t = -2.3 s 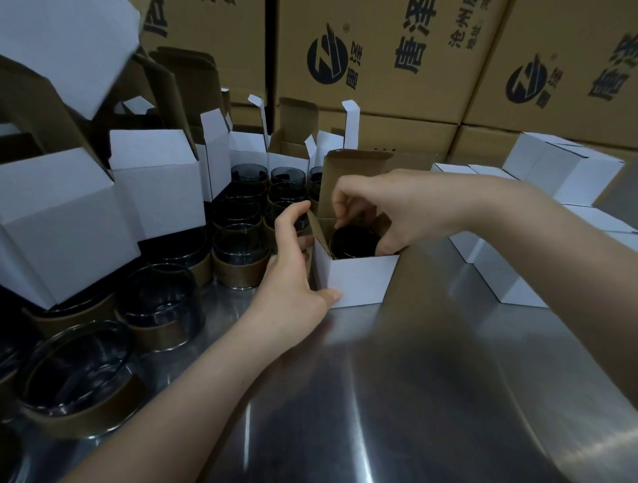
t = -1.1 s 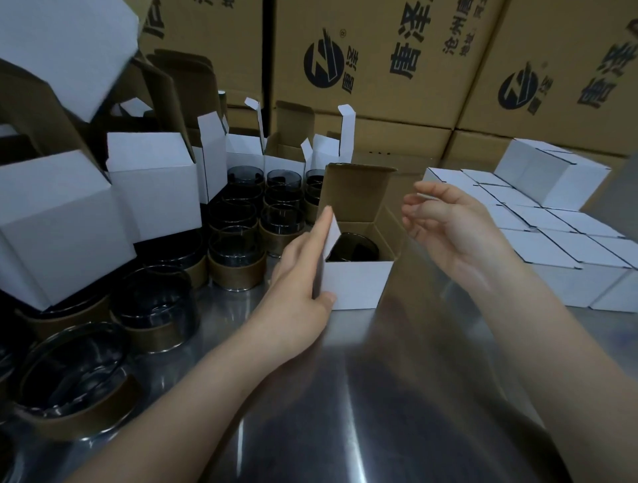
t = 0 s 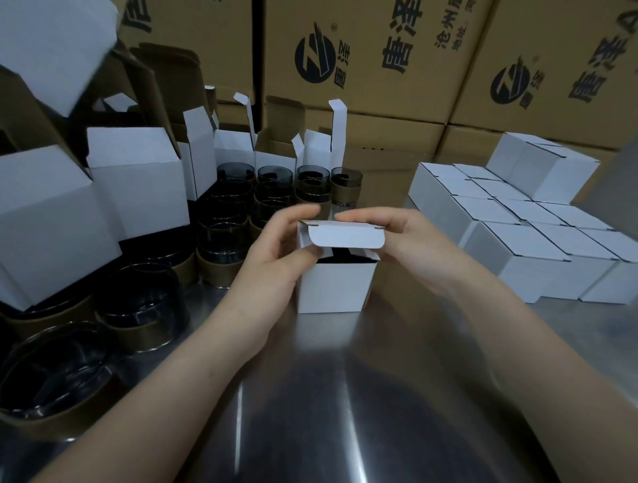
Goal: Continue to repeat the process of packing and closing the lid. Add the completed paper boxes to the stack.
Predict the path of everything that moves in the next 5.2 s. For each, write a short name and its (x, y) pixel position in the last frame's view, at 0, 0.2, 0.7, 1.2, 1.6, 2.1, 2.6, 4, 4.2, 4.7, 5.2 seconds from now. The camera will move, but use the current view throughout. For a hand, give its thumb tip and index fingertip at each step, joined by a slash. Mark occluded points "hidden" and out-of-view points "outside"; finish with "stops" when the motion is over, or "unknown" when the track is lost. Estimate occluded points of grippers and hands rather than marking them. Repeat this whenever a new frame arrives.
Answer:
left hand: (321, 244)/(323, 203) (321, 249)/(328, 224) (344, 272)/(328, 232) (342, 260)/(330, 228) (337, 251)/(330, 225) (338, 250)/(329, 226) (338, 254)/(329, 231) (328, 251)/(327, 226) (332, 251)/(334, 225) (320, 251)/(338, 234) (339, 254)/(337, 239)
right hand: (354, 228)/(337, 217) (377, 237)/(335, 225) (346, 281)/(331, 224) (352, 263)/(336, 226) (365, 263)/(343, 228) (363, 258)/(344, 229) (355, 265)/(339, 234) (363, 245)/(340, 231) (370, 270)/(341, 237) (366, 268)/(346, 237) (362, 271)/(371, 258)

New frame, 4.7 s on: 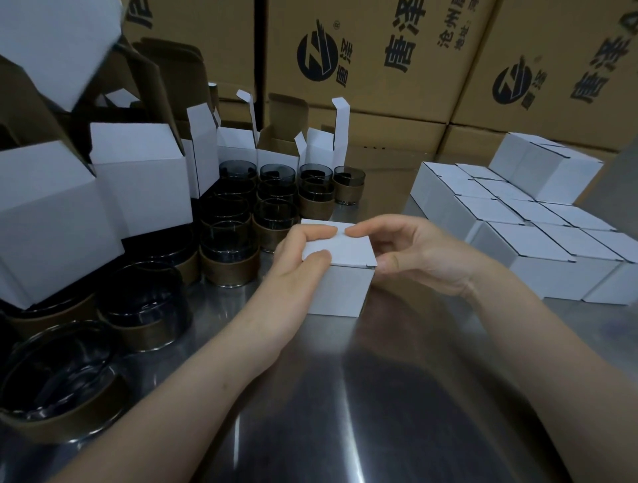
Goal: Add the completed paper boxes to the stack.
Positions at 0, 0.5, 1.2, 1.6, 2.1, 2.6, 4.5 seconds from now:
white cardboard box: (337, 269) (335, 268) (328, 265) (324, 263) (325, 260) (324, 244) (593, 192)
left hand: (325, 250)/(344, 233) (345, 253)/(342, 238) (340, 250)/(343, 241) (337, 247)/(339, 241) (339, 245)/(333, 227) (318, 230)/(292, 202) (414, 357)/(438, 354)
right hand: (371, 268)/(351, 236) (367, 271)/(376, 258) (345, 273)/(377, 281) (345, 268)/(375, 276) (339, 277)/(342, 216) (336, 255)/(329, 219) (552, 210)/(609, 198)

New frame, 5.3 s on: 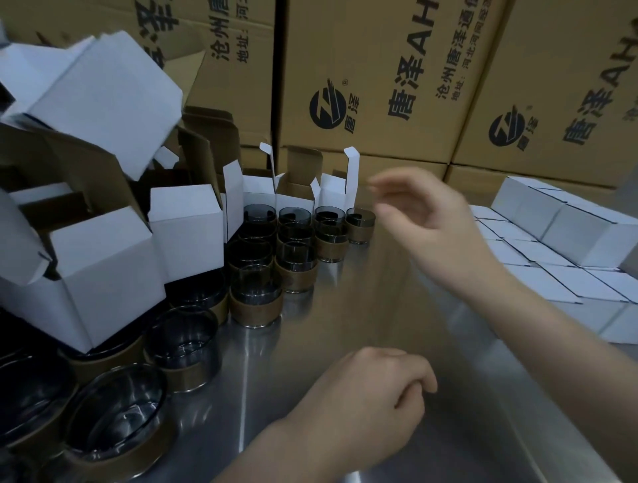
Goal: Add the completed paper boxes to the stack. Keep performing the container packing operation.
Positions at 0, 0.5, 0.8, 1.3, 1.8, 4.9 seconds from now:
white cardboard box: (108, 102) (108, 102) (114, 112) (137, 81) (306, 91) (367, 322)
glass cup with brown sleeve: (183, 350) (183, 350) (183, 350) (183, 350) (183, 350) (263, 272)
left hand: (417, 379)/(438, 383) (397, 362)/(390, 387) unknown
right hand: (380, 209)/(368, 187) (56, 94)/outside (63, 117)/(107, 38) (172, 71)/(177, 37) (363, 87)/(365, 78) (296, 303)/(280, 221)

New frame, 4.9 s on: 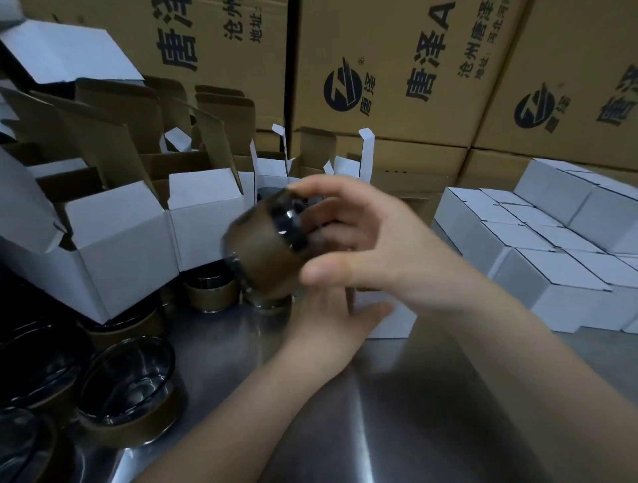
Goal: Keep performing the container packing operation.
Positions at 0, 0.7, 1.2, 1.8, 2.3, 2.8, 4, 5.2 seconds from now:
glass cup with brown sleeve: (271, 246) (383, 218) (379, 237) (373, 239) (389, 242) (393, 247) (383, 280) (380, 282)
left hand: (398, 299)/(367, 233) (388, 300)/(361, 241) (399, 277)/(345, 198) (404, 280)/(353, 206) (406, 310)/(358, 218) (405, 317)/(364, 242) stops
right hand: (305, 278)/(290, 195) (408, 242)/(390, 173) (412, 268)/(380, 204) (395, 239)/(377, 199) (408, 212)/(373, 207) (410, 239)/(389, 203) (362, 294)/(387, 252) (375, 299)/(377, 269)

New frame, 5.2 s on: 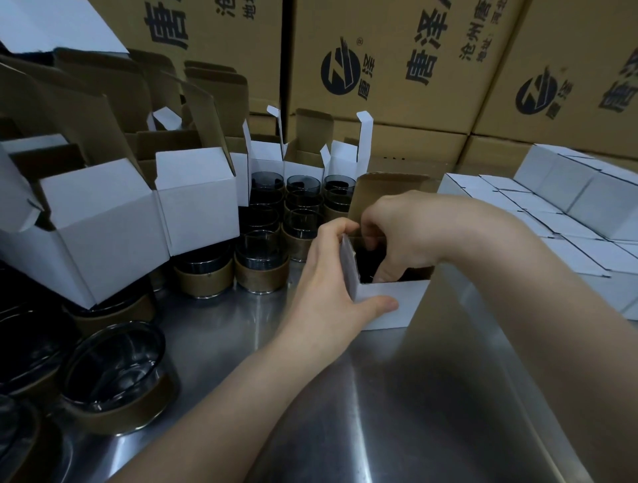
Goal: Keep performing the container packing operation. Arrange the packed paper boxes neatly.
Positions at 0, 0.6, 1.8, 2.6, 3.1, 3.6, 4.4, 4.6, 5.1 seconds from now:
white cardboard box: (386, 284) (384, 282) (368, 280) stops
left hand: (399, 300)/(365, 224) (395, 297)/(363, 223) (348, 247)/(374, 231) (353, 252)/(357, 232) (370, 238)/(360, 242) (380, 277)/(355, 241) (376, 260)/(360, 234) (373, 262)/(358, 235) (367, 252)/(357, 238)
right hand: (372, 284)/(374, 254) (352, 269)/(373, 247) (383, 242)/(383, 217) (383, 241)/(367, 233) (389, 254)/(368, 235) (377, 285)/(364, 234) (387, 273)/(368, 236) (381, 257)/(368, 236) (387, 260)/(366, 238)

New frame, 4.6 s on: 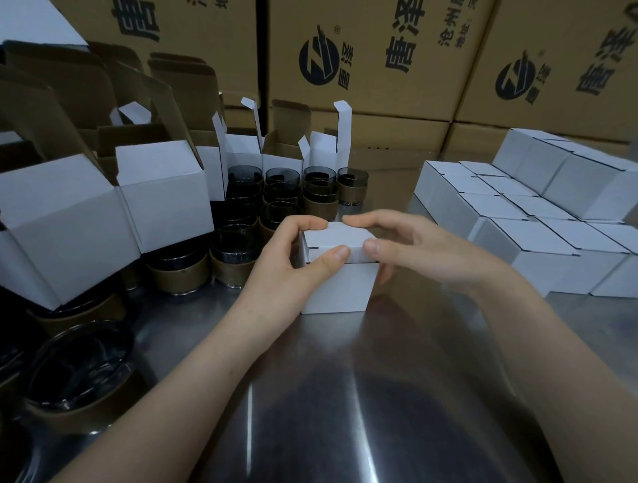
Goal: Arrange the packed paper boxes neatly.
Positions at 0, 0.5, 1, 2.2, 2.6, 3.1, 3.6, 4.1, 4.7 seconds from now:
white cardboard box: (339, 268) (339, 268) (339, 267) (373, 264) hidden hidden hidden (621, 209) (621, 209)
left hand: (344, 250)/(332, 224) (339, 240)/(330, 227) (335, 252)/(334, 224) (320, 231)/(339, 233) unknown
right hand: (353, 245)/(343, 225) (359, 248)/(341, 227) (354, 256)/(339, 225) (362, 276)/(385, 228) unknown

